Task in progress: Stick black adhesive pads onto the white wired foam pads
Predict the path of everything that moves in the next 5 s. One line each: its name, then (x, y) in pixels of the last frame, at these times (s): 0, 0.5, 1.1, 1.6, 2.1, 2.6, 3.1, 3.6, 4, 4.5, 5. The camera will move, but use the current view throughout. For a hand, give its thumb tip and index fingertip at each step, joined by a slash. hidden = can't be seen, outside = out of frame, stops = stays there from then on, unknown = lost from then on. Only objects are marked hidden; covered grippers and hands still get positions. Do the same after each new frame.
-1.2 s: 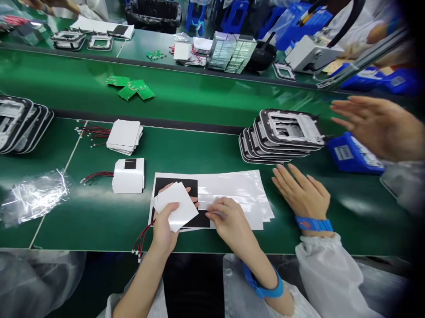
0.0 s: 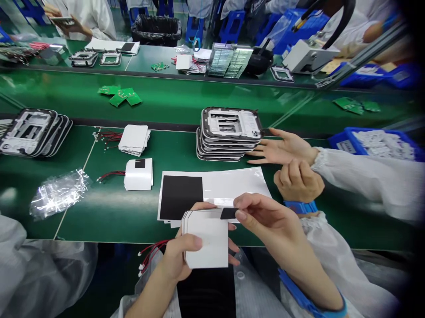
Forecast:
stack of white wired foam pads: (206, 238) (204, 241) (202, 242) (202, 239) (202, 239) (202, 238) (203, 238) (203, 237) (198, 225) (178, 220) (178, 216)
white wired foam pad: hidden hidden hidden hidden hidden hidden hidden hidden hidden (201, 194) (138, 174)
small black adhesive pad: (229, 213) (213, 232) (209, 230) (209, 227) (208, 226) (208, 225) (208, 224) (207, 223) (201, 213) (201, 181) (137, 163)
left hand: (205, 243)/(216, 206) (207, 234)/(210, 211) (206, 232)/(210, 214) (209, 230)/(211, 213) (209, 230)/(211, 213) (209, 227)/(212, 212) (210, 227)/(211, 212) (212, 226)/(210, 211) (204, 215)/(204, 204) (187, 216)/(182, 194) (185, 216)/(183, 190)
right hand: (234, 210)/(236, 211) (222, 222)/(247, 203) (217, 221)/(248, 213) (217, 217)/(246, 212) (219, 218)/(245, 216) (218, 216)/(241, 217) (217, 217)/(237, 218) (215, 216)/(234, 219) (202, 210)/(212, 205) (197, 178)/(204, 182) (133, 161)/(140, 165)

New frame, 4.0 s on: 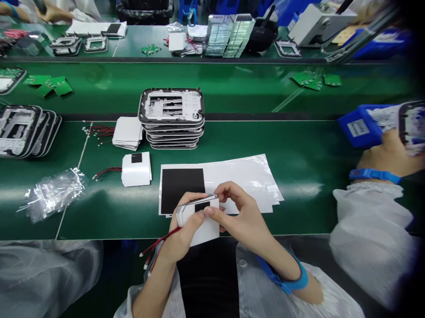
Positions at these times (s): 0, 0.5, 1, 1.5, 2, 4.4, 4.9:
stack of white wired foam pads: (199, 220) (178, 215) (179, 211) (179, 211) (193, 198) hidden hidden
white wired foam pad: hidden (202, 187) (136, 170) stops
small black adhesive pad: (202, 207) (200, 173) (132, 159) stops
left hand: (205, 209)/(205, 198) (187, 211)/(182, 188) (186, 211)/(182, 184) (179, 201)/(182, 186) (191, 186)/(192, 179) unknown
right hand: (203, 204)/(213, 198) (196, 170)/(204, 174) (128, 157)/(137, 160) (149, 156)/(155, 158) (225, 211)/(219, 207) (257, 224)/(287, 219) (250, 221)/(282, 221)

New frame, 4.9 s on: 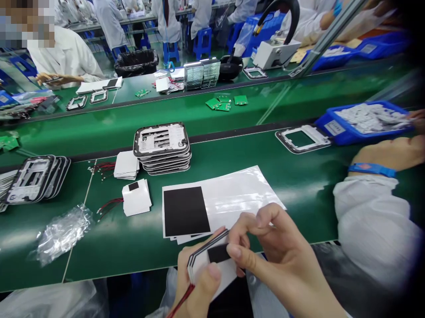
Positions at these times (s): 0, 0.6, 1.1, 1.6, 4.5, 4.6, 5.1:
stack of white wired foam pads: hidden (212, 263) (209, 255) (211, 215) (115, 220) (115, 220) (110, 224)
small black adhesive pad: (218, 254) (218, 250) (210, 238) (207, 197) hidden hidden hidden
right hand: (230, 238)/(259, 235) (230, 237)/(259, 237) (221, 229)/(241, 229) (211, 193)/(212, 194) (189, 220)/(187, 211) (180, 221)/(176, 212) (130, 220)/(122, 189)

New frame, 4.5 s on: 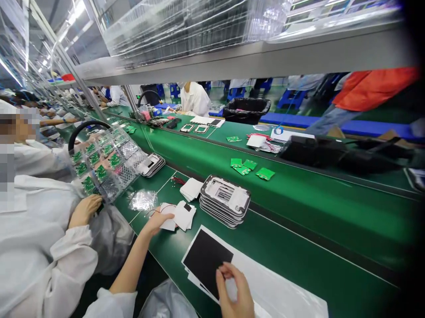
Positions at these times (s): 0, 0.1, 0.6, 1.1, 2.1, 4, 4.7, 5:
stack of white wired foam pads: (169, 216) (169, 216) (165, 216) (164, 221) (161, 232) hidden hidden (163, 249)
white wired foam pad: hidden hidden (180, 211) (174, 223) (181, 213) (182, 211) (184, 212) (185, 212)
small black adhesive pad: hidden hidden hidden (176, 211) hidden hidden (188, 205) (189, 205)
right hand: (211, 266)/(213, 259) (205, 260)/(206, 251) (175, 224)/(183, 203) (172, 238)/(174, 209) (180, 226)/(183, 203) (178, 226)/(184, 200) (184, 226)/(190, 207) (234, 257)/(228, 253)

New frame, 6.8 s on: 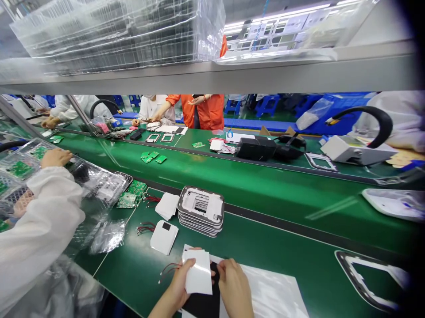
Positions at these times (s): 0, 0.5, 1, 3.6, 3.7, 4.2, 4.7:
stack of white wired foam pads: (197, 271) (197, 270) (194, 272) outside outside outside (219, 317)
left hand: (197, 258)/(197, 246) (195, 257)/(195, 245) (194, 259)/(194, 246) (155, 192)/(158, 190) (155, 197)/(162, 192) (217, 289)/(219, 275) (226, 308)/(229, 291)
right hand: (224, 266)/(219, 272) (224, 268)/(220, 275) (225, 269)/(222, 274) (241, 296)/(275, 287) (239, 296)/(276, 287) (238, 295)/(272, 290) (238, 295)/(271, 299)

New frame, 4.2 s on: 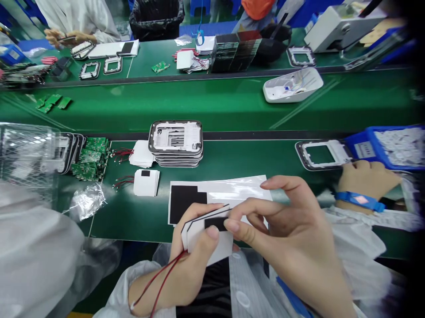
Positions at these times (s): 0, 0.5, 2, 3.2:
stack of white wired foam pads: (208, 236) (208, 236) (144, 246) (151, 226)
white wired foam pad: hidden hidden (158, 218) (139, 185)
small black adhesive pad: (216, 224) (214, 222) (165, 203) (143, 176)
left hand: (203, 213)/(204, 198) (213, 227)/(215, 209) (149, 245)/(147, 224) (148, 223)/(162, 204)
right hand: (226, 214)/(261, 194) (226, 212)/(262, 204) (161, 201)/(167, 209) (174, 185)/(172, 178)

